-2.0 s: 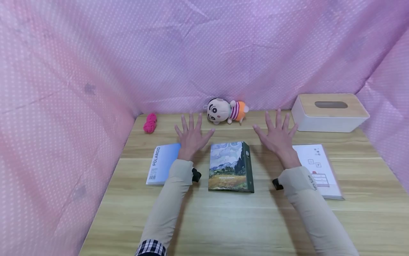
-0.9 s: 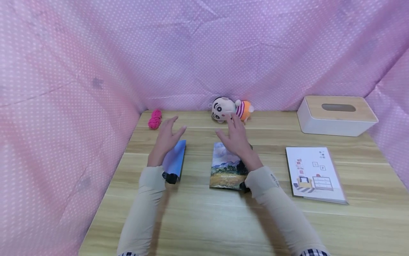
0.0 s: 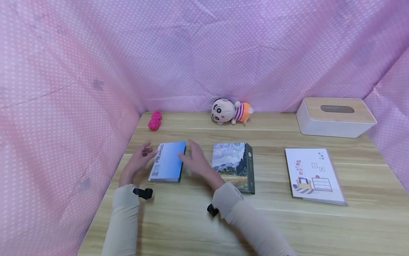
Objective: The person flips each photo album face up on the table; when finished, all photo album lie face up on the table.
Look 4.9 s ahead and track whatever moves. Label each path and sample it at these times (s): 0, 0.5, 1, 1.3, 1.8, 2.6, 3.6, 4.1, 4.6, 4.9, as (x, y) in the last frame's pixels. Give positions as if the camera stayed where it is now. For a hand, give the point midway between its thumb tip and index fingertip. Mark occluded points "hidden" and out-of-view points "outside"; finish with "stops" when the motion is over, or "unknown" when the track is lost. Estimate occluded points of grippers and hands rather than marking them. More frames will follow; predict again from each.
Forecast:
blue Polaroid photo album: (168, 161) (168, 161) (168, 161) (169, 159) (174, 156) (174, 153) (165, 153) (158, 153) (154, 154) (151, 156)
left hand: (150, 146) (155, 153) (156, 153) (158, 152) (165, 151) (167, 145) (159, 143) (151, 142) (144, 145) (138, 148)
right hand: (182, 146) (177, 155) (178, 157) (176, 154) (177, 148) (178, 146) (168, 146) (159, 156) (157, 163) (156, 165)

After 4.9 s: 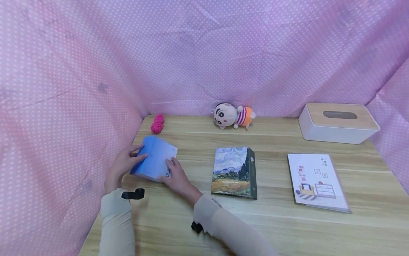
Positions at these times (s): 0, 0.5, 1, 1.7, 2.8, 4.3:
left hand: (141, 151) (138, 155) (139, 158) (140, 156) (187, 150) (222, 165)
right hand: (158, 168) (158, 170) (158, 172) (164, 166) (234, 148) (250, 162)

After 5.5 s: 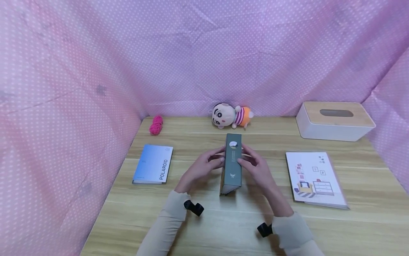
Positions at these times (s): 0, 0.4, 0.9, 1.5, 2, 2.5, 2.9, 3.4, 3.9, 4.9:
green landscape painting photo album: (232, 164) (223, 164) (212, 164) (207, 165) (204, 166) (201, 168) stops
left hand: (224, 153) (219, 149) (208, 148) (199, 151) (194, 153) (189, 156) (188, 157) (185, 157) (185, 157) (227, 153)
right hand: (238, 151) (230, 152) (217, 157) (212, 164) (210, 167) (207, 170) unknown

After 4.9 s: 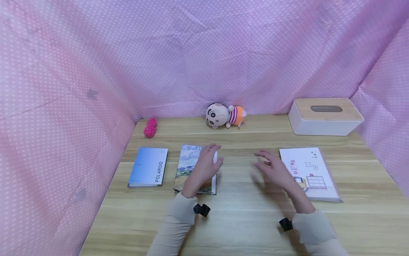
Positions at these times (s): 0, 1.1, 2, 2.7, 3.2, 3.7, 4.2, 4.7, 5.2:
white illustrated photo album: (309, 174) (309, 174) (309, 173) (311, 170) (310, 169) (308, 167) (300, 164) (286, 165) (276, 166)
left hand: (221, 153) (275, 165) (292, 176) (295, 176) (300, 178) (297, 170) (293, 157) (282, 155) (270, 156)
right hand: (253, 158) (316, 161) (321, 166) (327, 162) (328, 162) (324, 158) (311, 156) (295, 159) (282, 165)

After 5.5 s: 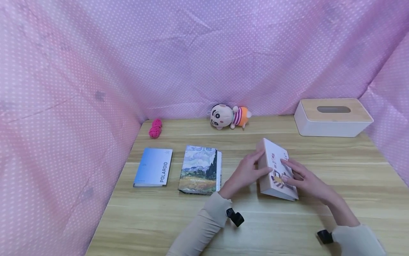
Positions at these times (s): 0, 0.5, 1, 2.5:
white illustrated photo album: (277, 169) (275, 170) (273, 172) (269, 173)
left hand: (269, 159) (263, 161) (258, 164) (251, 165)
right hand: (284, 170) (281, 173) (278, 175) (277, 177)

